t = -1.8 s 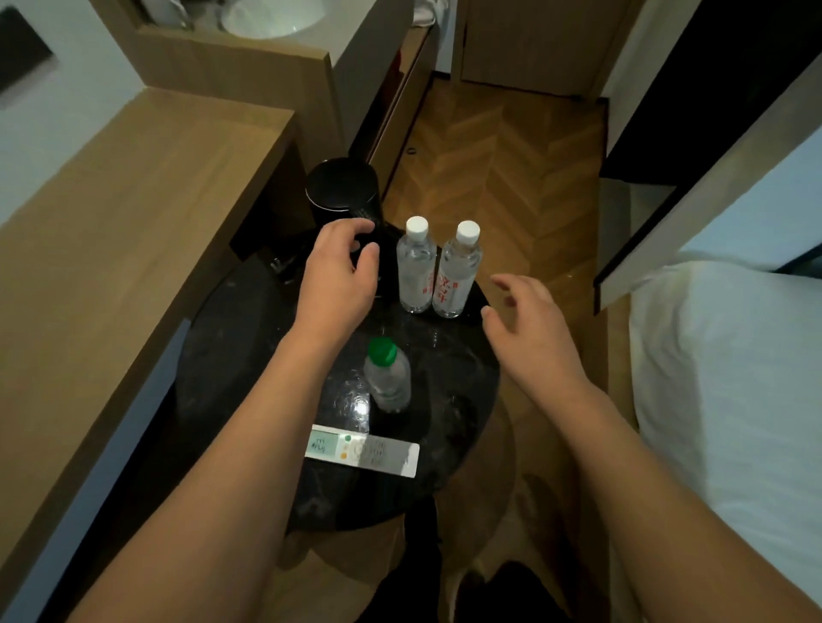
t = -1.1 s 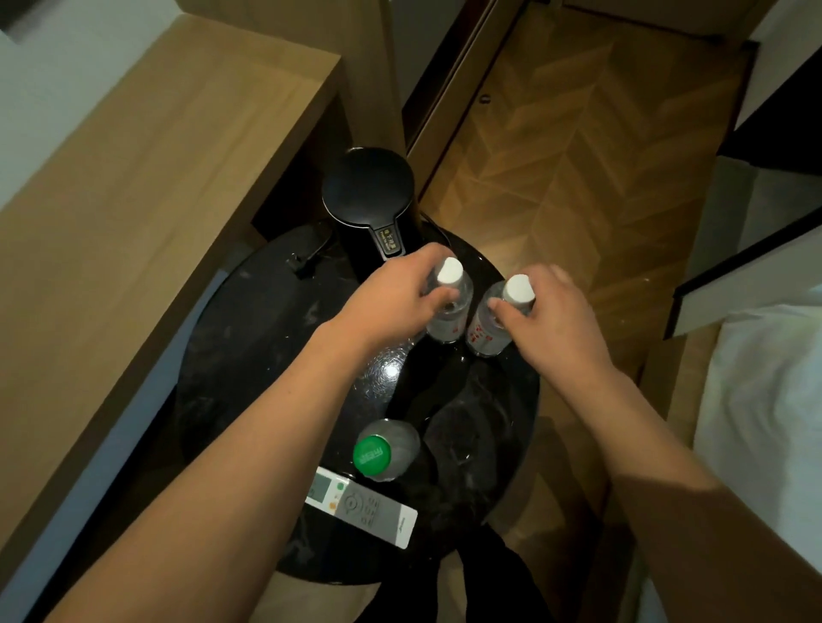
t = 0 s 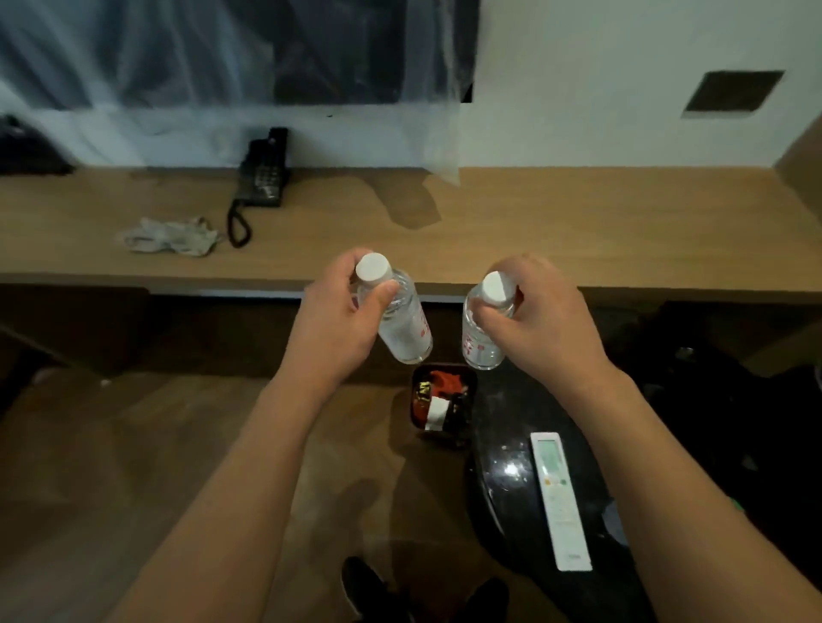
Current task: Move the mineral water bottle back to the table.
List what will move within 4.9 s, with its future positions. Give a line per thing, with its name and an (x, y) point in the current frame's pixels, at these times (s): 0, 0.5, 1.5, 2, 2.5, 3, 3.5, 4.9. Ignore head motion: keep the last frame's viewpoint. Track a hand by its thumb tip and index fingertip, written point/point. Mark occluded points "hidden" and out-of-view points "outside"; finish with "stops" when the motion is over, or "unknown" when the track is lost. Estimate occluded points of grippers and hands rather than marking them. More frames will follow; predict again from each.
clear water bottle with white cap: (398, 313) outside outside outside outside outside outside (5, 174)
clear water bottle with white cap and red lettering: (485, 325) (48, 398) outside outside outside outside outside outside
left hand: (394, 282)/(386, 259) outside outside outside outside outside outside outside
right hand: (471, 301)/(485, 284) outside outside outside outside outside outside outside

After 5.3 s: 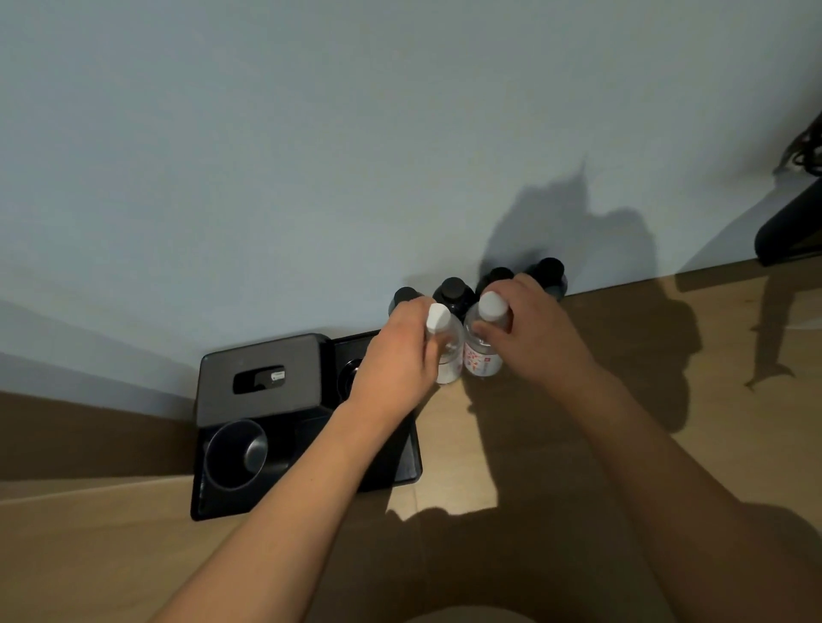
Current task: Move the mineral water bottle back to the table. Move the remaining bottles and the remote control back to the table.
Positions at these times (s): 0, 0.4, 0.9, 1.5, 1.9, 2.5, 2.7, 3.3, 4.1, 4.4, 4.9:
left hand: (438, 334)/(439, 317) (437, 343)/(420, 307) (534, 473)/(533, 420) outside unknown
right hand: (476, 325)/(484, 301) (494, 355)/(524, 290) (653, 592)/(718, 514) unknown

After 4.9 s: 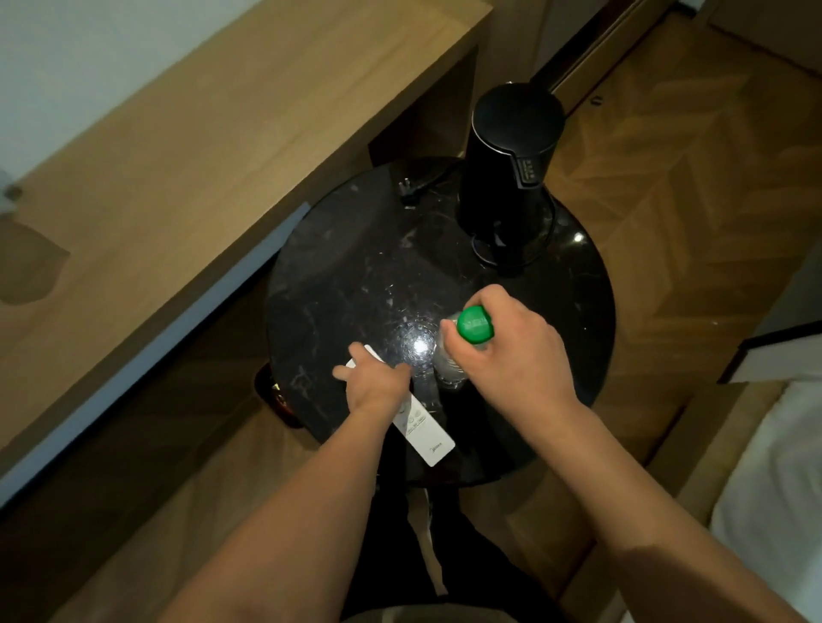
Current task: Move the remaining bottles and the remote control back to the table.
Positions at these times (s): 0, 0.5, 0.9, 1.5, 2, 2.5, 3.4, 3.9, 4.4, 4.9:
clear bottle with green cap: (459, 348) (280, 380) (63, 616) outside outside outside hidden hidden hidden hidden
white remote control: (407, 412) (260, 458) outside outside outside outside hidden hidden hidden hidden
left hand: (401, 369)/(362, 353) (233, 401)/(179, 386) outside outside outside unknown
right hand: (441, 322)/(469, 320) (197, 384)/(236, 359) outside outside unknown

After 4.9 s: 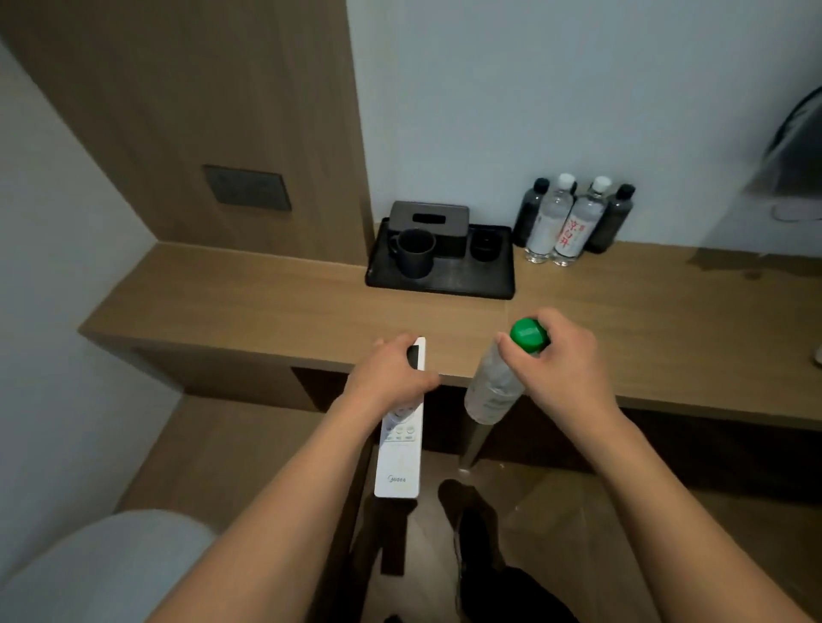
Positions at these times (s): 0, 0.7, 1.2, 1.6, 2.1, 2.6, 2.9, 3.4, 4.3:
clear bottle with green cap: (501, 375) (620, 226) (607, 229) (612, 220) stops
white remote control: (402, 421) (519, 295) (527, 282) (547, 286) (569, 274) (555, 272) (554, 268) (563, 269) (563, 269)
left hand: (436, 373)/(415, 328) (552, 261)/(546, 231) (561, 261)/(565, 233) (579, 279)/(593, 258) (592, 287)/(615, 283) (585, 280)/(609, 272) (598, 271)/(612, 267) (599, 252)/(607, 235) outside
right hand: (495, 337)/(514, 338) (636, 185)/(645, 187) (621, 191)/(630, 192) (624, 183)/(636, 177) (678, 265)/(686, 271) (649, 277)/(658, 274) (645, 276)/(654, 272) (636, 254)/(649, 246) outside

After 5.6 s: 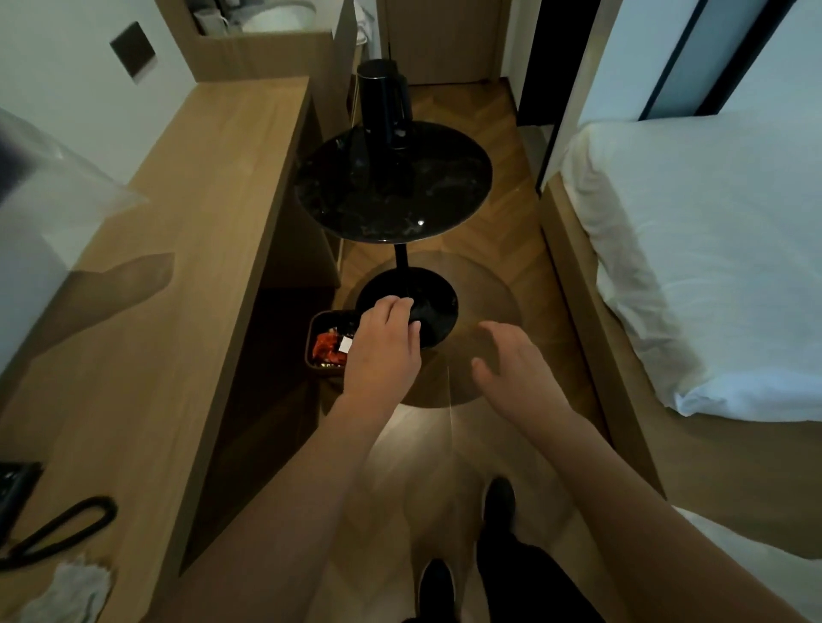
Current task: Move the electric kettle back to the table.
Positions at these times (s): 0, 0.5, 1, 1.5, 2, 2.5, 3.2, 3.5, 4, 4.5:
black electric kettle: (383, 105) (383, 105) (383, 105) (383, 105) (383, 101) (382, 104) (383, 101) (394, 80) (424, 74) (425, 79)
left hand: (414, 323)/(407, 302) (420, 182)/(411, 170) (383, 137)/(375, 132) (374, 124)/(367, 125) (363, 125)/(357, 129) (371, 126)/(365, 129) (367, 128)/(362, 131) (365, 122)/(355, 123) (383, 119)/(353, 116) (392, 125)/(365, 126)
right hand: (474, 359)/(479, 319) (472, 191)/(474, 168) (425, 132)/(426, 118) (406, 93)/(412, 79) (392, 85)/(400, 91) (394, 88)/(402, 91) (395, 84)/(402, 87) (406, 63)/(412, 66) (430, 63)/(436, 68) (434, 70)/(438, 74)

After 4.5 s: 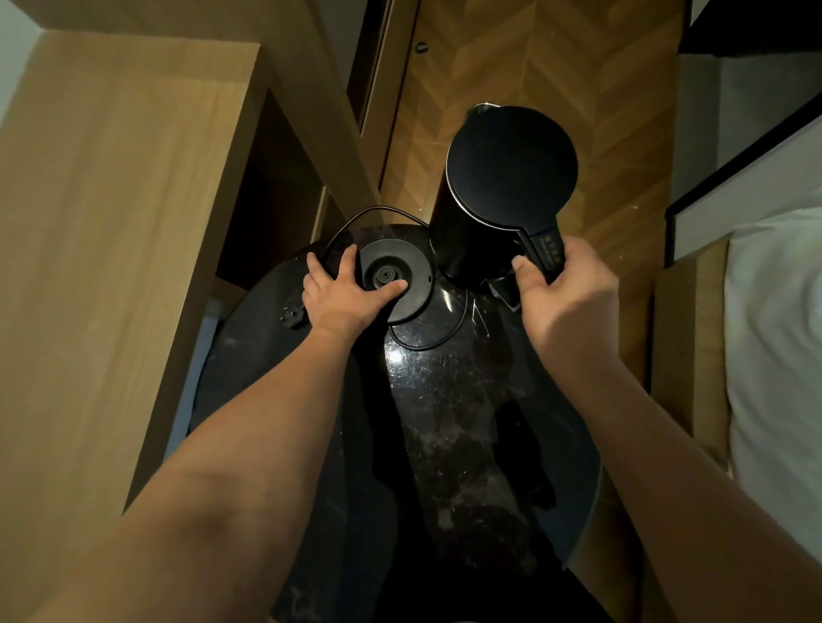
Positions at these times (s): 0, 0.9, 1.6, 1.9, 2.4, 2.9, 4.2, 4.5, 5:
black electric kettle: (501, 199) (505, 224) (321, 325) (165, 475) outside outside hidden hidden hidden
round black kettle base with cord: (390, 279) (370, 311) (193, 503) outside outside outside hidden hidden hidden
left hand: (404, 281)/(350, 247) (373, 313)/(351, 307) (196, 488)/(182, 491) outside outside outside unknown
right hand: (523, 258)/(534, 262) (540, 287)/(547, 287) (357, 430)/(380, 425) outside/(205, 591) outside outside unknown

